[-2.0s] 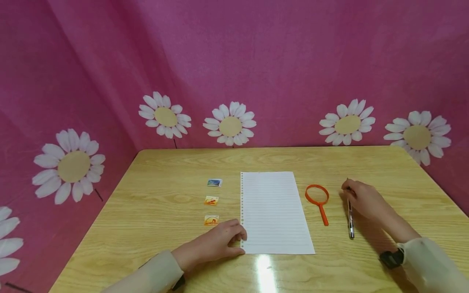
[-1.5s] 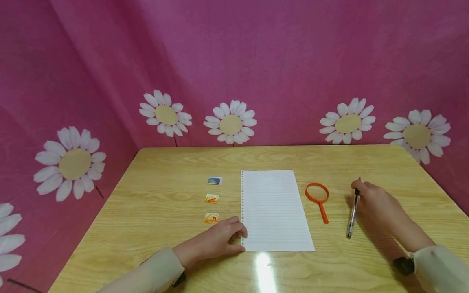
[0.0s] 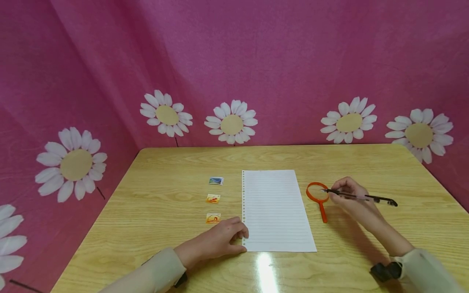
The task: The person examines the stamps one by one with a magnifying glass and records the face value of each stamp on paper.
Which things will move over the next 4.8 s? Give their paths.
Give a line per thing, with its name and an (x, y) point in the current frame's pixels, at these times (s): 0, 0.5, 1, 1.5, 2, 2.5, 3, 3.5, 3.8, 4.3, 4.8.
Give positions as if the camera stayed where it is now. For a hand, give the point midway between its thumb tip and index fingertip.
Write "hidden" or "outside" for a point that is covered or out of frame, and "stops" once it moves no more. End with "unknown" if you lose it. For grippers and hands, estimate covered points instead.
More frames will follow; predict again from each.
black and clear pen: (360, 197) (342, 200) (317, 195) (302, 194) (287, 193) (284, 191) stops
right hand: (329, 190) (313, 194) (293, 196) (281, 197) (270, 198) stops

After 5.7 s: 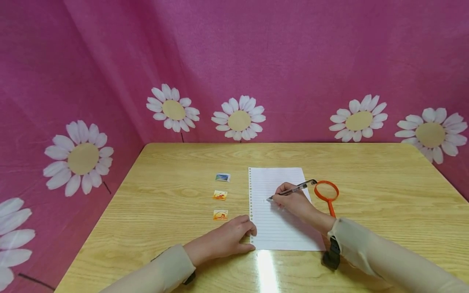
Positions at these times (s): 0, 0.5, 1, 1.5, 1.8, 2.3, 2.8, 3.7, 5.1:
black and clear pen: (292, 190) (293, 189) (293, 189) (295, 189) (294, 190) (294, 190) (296, 189) (298, 191) (311, 196)
right hand: (276, 196) (275, 197) (277, 196) (278, 196) (278, 196) (278, 196) (279, 196) (279, 196) (288, 197)

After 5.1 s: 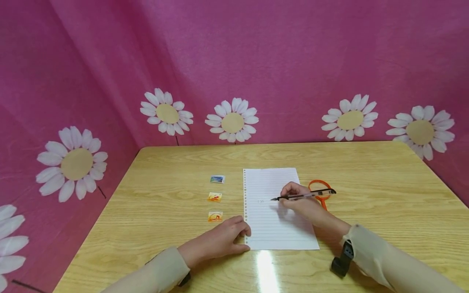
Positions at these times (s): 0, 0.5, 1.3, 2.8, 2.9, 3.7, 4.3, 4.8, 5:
black and clear pen: (303, 195) (312, 195) (330, 193) (361, 194) (363, 194) (379, 193) stops
right hand: (282, 197) (289, 196) (304, 194) (330, 191) (332, 191) (347, 186) stops

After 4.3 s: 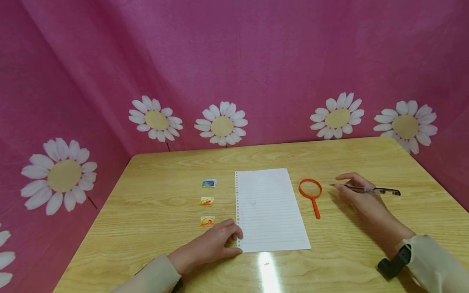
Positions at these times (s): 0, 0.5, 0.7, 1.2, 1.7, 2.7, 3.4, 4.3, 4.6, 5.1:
black and clear pen: (365, 189) (364, 188) (363, 186) (369, 191) (360, 205) (340, 208) (341, 209) (338, 207) stops
right hand: (334, 180) (334, 181) (334, 180) (342, 180) (342, 181) (329, 184) (327, 187) (325, 191) (321, 195) (316, 203)

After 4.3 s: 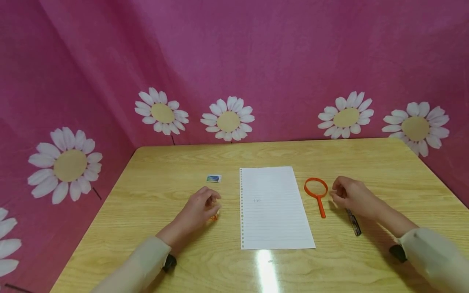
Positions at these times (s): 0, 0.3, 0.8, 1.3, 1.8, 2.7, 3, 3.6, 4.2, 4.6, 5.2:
orange magnifying glass: (319, 197) (319, 197) (319, 197) (319, 197) (320, 197) (321, 195) (321, 195) (322, 192) (315, 191) (309, 192) (301, 193)
left hand: (224, 201) (217, 196) (212, 191) (211, 190) (212, 194) stops
right hand: (331, 191) (327, 195) (322, 203) (322, 209) (321, 210) (326, 206) (328, 205) (332, 200) (328, 197) (324, 198) (317, 198)

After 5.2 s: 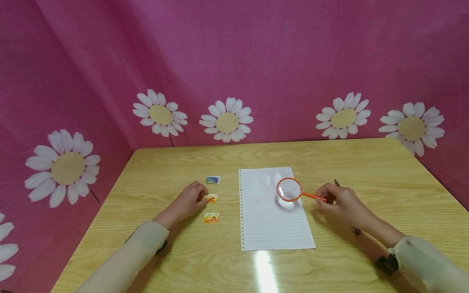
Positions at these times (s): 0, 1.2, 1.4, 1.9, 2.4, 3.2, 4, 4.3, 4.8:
orange magnifying glass: (300, 193) (282, 194) (280, 194) (273, 194) (264, 194) (249, 196) (238, 197) (234, 196) (230, 196)
right hand: (316, 198) (298, 197) (296, 197) (289, 197) (281, 197) (268, 198) (255, 197) (251, 196) (247, 196)

